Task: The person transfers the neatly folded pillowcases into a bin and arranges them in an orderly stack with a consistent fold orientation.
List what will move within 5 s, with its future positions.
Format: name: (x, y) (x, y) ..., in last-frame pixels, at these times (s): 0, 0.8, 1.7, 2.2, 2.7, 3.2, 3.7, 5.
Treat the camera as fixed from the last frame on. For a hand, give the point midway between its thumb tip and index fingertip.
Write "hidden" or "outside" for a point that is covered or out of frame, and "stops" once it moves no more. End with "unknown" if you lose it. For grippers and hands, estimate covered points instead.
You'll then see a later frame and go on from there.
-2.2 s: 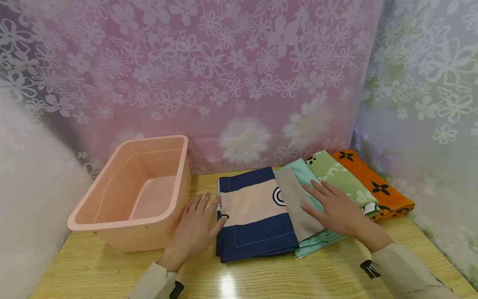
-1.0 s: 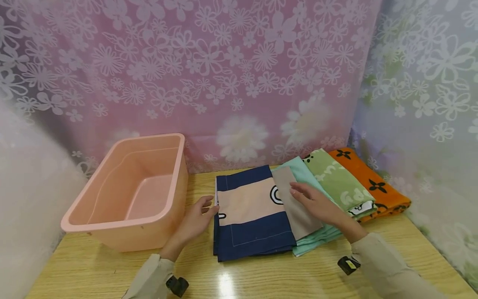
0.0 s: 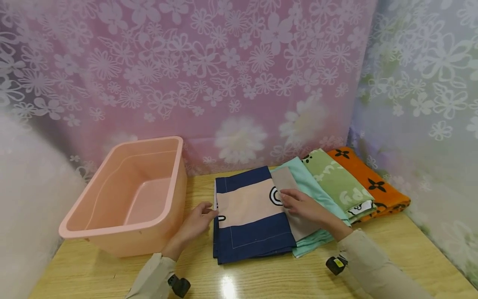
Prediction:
navy and peach folded pillowcase: (252, 213) (252, 213) (251, 210) (251, 210) (253, 208) (254, 201) (243, 184) (170, 171)
left hand: (220, 207) (217, 203) (225, 206) (226, 206) (231, 198) (230, 189) (213, 169) (149, 150)
right hand: (286, 192) (283, 193) (278, 193) (275, 196) (274, 188) (279, 173) (271, 157) (206, 145)

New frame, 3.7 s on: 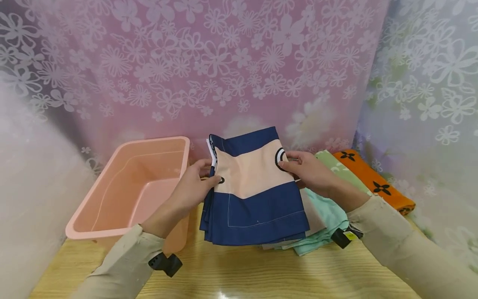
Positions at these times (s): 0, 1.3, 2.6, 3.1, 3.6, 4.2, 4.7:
navy and peach folded pillowcase: (253, 184) (181, 168) (143, 175) (135, 177) (133, 180) (132, 180) (157, 196)
left hand: (224, 169) (160, 149) (124, 165) (117, 168) (116, 172) (116, 172) (129, 174)
right hand: (281, 159) (217, 145) (185, 157) (179, 156) (174, 163) stops

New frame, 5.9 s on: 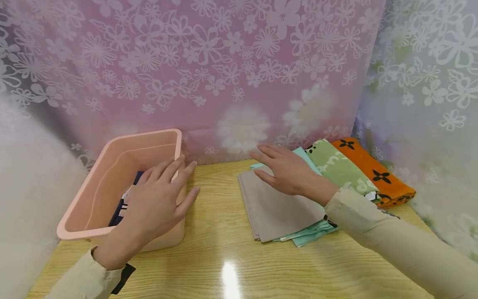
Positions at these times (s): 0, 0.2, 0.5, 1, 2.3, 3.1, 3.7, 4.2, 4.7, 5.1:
gray folded pillowcase: (279, 205) (279, 205) (279, 205) (279, 205) (279, 205) (279, 205) (275, 192) (276, 193) (275, 193) (270, 194)
left hand: (203, 176) (222, 186) (237, 196) (251, 208) (243, 194) (246, 195) (256, 197) stops
right hand: (258, 164) (269, 167) (282, 174) (294, 184) (304, 177) (308, 183) (307, 184) stops

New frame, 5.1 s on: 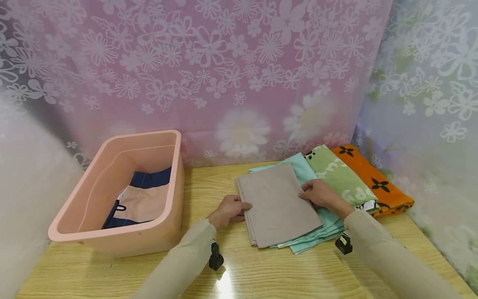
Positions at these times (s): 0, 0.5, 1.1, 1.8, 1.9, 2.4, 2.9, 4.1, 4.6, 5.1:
gray folded pillowcase: (277, 204) (278, 203) (274, 197) (247, 179) (241, 177) (202, 166) (170, 168) (130, 183) (128, 185) (132, 190)
left hand: (255, 204) (256, 200) (249, 186) (219, 161) (214, 158) (182, 146) (154, 146) (115, 164) (115, 168) (115, 171)
right hand: (304, 192) (303, 185) (301, 174) (284, 154) (279, 153) (244, 143) (210, 146) (169, 161) (167, 168) (165, 168)

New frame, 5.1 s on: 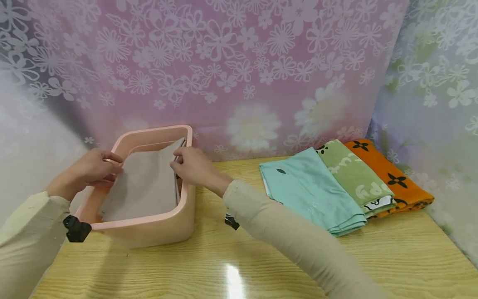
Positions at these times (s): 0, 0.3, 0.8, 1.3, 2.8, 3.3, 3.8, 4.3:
gray folded pillowcase: (146, 184) (162, 200) stops
left hand: (129, 165) (132, 162) (154, 154) (197, 154) (267, 202) (268, 193) (272, 190) (286, 194)
right hand: (177, 162) (175, 164) (185, 161) (222, 161) (324, 178) (333, 175) (333, 176) (334, 179)

